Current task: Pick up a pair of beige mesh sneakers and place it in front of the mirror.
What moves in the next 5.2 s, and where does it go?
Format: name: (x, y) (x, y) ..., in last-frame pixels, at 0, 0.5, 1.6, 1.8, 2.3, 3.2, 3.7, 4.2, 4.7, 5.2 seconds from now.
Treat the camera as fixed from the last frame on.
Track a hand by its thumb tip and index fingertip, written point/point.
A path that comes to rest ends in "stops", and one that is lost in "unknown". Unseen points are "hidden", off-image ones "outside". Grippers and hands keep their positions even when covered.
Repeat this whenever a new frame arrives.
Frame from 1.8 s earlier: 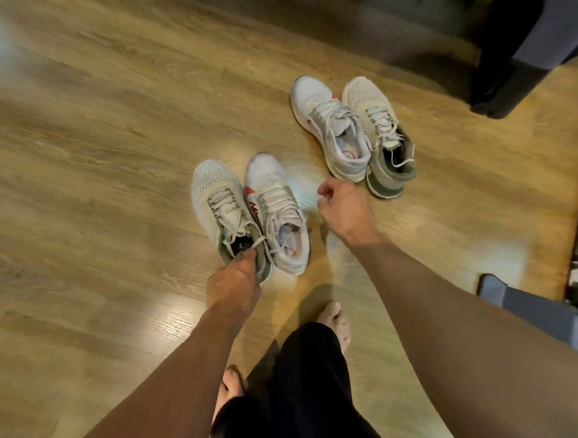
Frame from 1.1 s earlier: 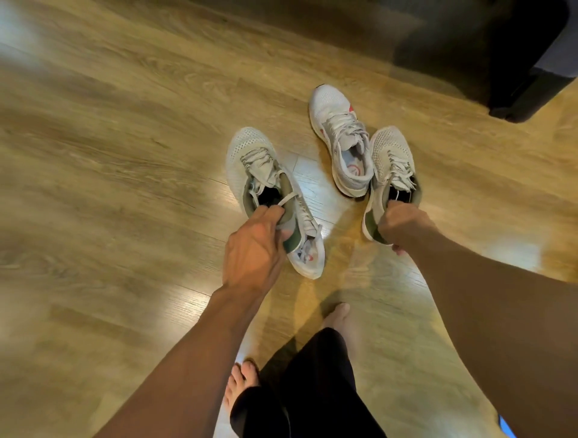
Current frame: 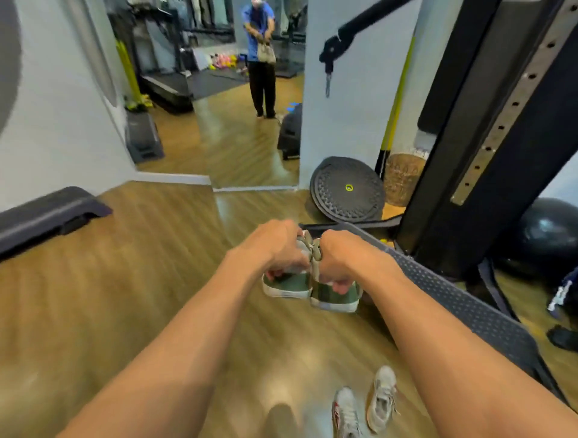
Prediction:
beige mesh sneaker with green heel: (289, 271) outside hidden hidden hidden hidden hidden hidden hidden hidden
beige mesh sneaker with green heel: (334, 280) (146, 273) hidden hidden hidden hidden hidden hidden hidden hidden
left hand: (301, 261)/(295, 258) outside unknown
right hand: (331, 273)/(327, 273) (180, 225)/(183, 219) unknown

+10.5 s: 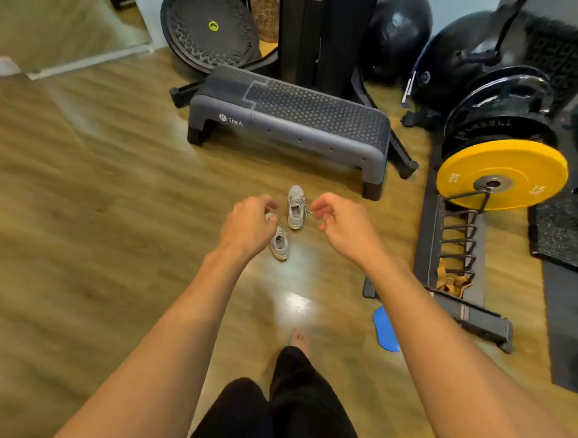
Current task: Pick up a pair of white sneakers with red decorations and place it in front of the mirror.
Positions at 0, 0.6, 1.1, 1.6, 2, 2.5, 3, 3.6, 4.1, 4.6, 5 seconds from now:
white sneaker with red decorations: (278, 240) (278, 240) (274, 234) (276, 209) (243, 40) outside hidden hidden hidden hidden hidden
white sneaker with red decorations: (296, 207) (296, 207) (297, 204) (306, 203) (289, 40) outside hidden hidden hidden hidden hidden
left hand: (276, 212)/(280, 203) (289, 225)/(289, 224) (284, 248)/(281, 245) (283, 199)/(274, 196) (265, 35)/(246, 15) unknown
right hand: (336, 216)/(313, 207) (305, 210)/(297, 204) (296, 230)/(294, 220) (295, 194)/(302, 193) (276, 27)/(292, 16) unknown

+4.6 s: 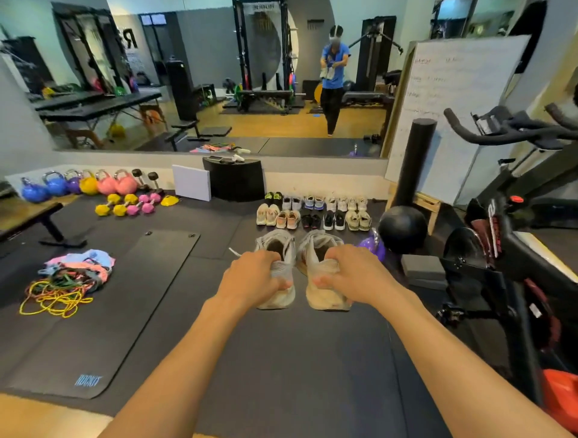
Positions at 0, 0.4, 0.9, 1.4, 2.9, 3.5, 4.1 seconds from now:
white sneaker with red decorations: (277, 266) (244, 197) (239, 170) (237, 174) (256, 220) stops
white sneaker with red decorations: (323, 269) (278, 209) (263, 185) (256, 190) (267, 237) stops
left hand: (292, 284)/(272, 280) (253, 209)/(242, 205) (244, 174)/(241, 172) (240, 180)/(239, 179) (252, 229)/(252, 228) (269, 179)/(269, 178) (276, 189)/(276, 189)
right hand: (315, 282)/(331, 277) (270, 201)/(279, 200) (252, 170)/(257, 169) (252, 174)/(251, 174) (260, 224)/(261, 223) (274, 177)/(274, 176) (277, 188)/(275, 187)

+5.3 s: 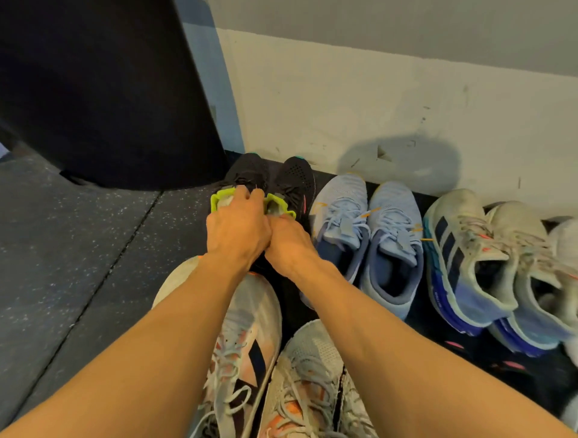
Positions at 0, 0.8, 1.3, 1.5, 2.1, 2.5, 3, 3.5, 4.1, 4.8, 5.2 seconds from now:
left hand: (266, 211)/(263, 200) (322, 280)/(323, 267) (461, 300)/(444, 292) (504, 327)/(494, 297) (501, 318)/(484, 299) outside outside outside outside outside outside
right hand: (273, 235)/(270, 223) (393, 307)/(383, 299) (478, 296)/(468, 283) (565, 342)/(554, 313) (539, 329)/(523, 306) outside outside outside outside outside outside

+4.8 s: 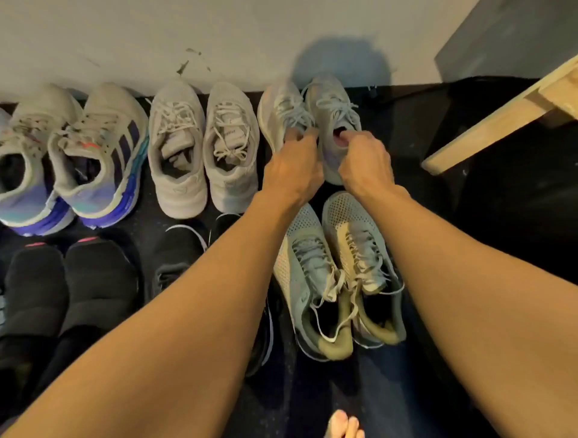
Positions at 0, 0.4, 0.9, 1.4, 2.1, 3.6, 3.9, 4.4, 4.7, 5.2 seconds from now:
beige mesh sneaker with green heel: (312, 280) (298, 254) (298, 257) (303, 266) (299, 276) (299, 276) (299, 276) (299, 276) hidden hidden
beige mesh sneaker with green heel: (366, 266) (360, 255) (357, 251) (360, 254) (365, 246) (365, 246) (365, 246) hidden hidden hidden
left hand: (317, 165)/(316, 146) (358, 330)/(355, 313) (335, 355)/(334, 341) (338, 370)/(336, 349) (176, 421)/(188, 399) outside outside outside outside outside
right hand: (344, 154)/(346, 142) (388, 317)/(382, 300) (368, 344)/(367, 322) (392, 347)/(378, 325) (222, 397)/(227, 367) outside outside outside outside outside

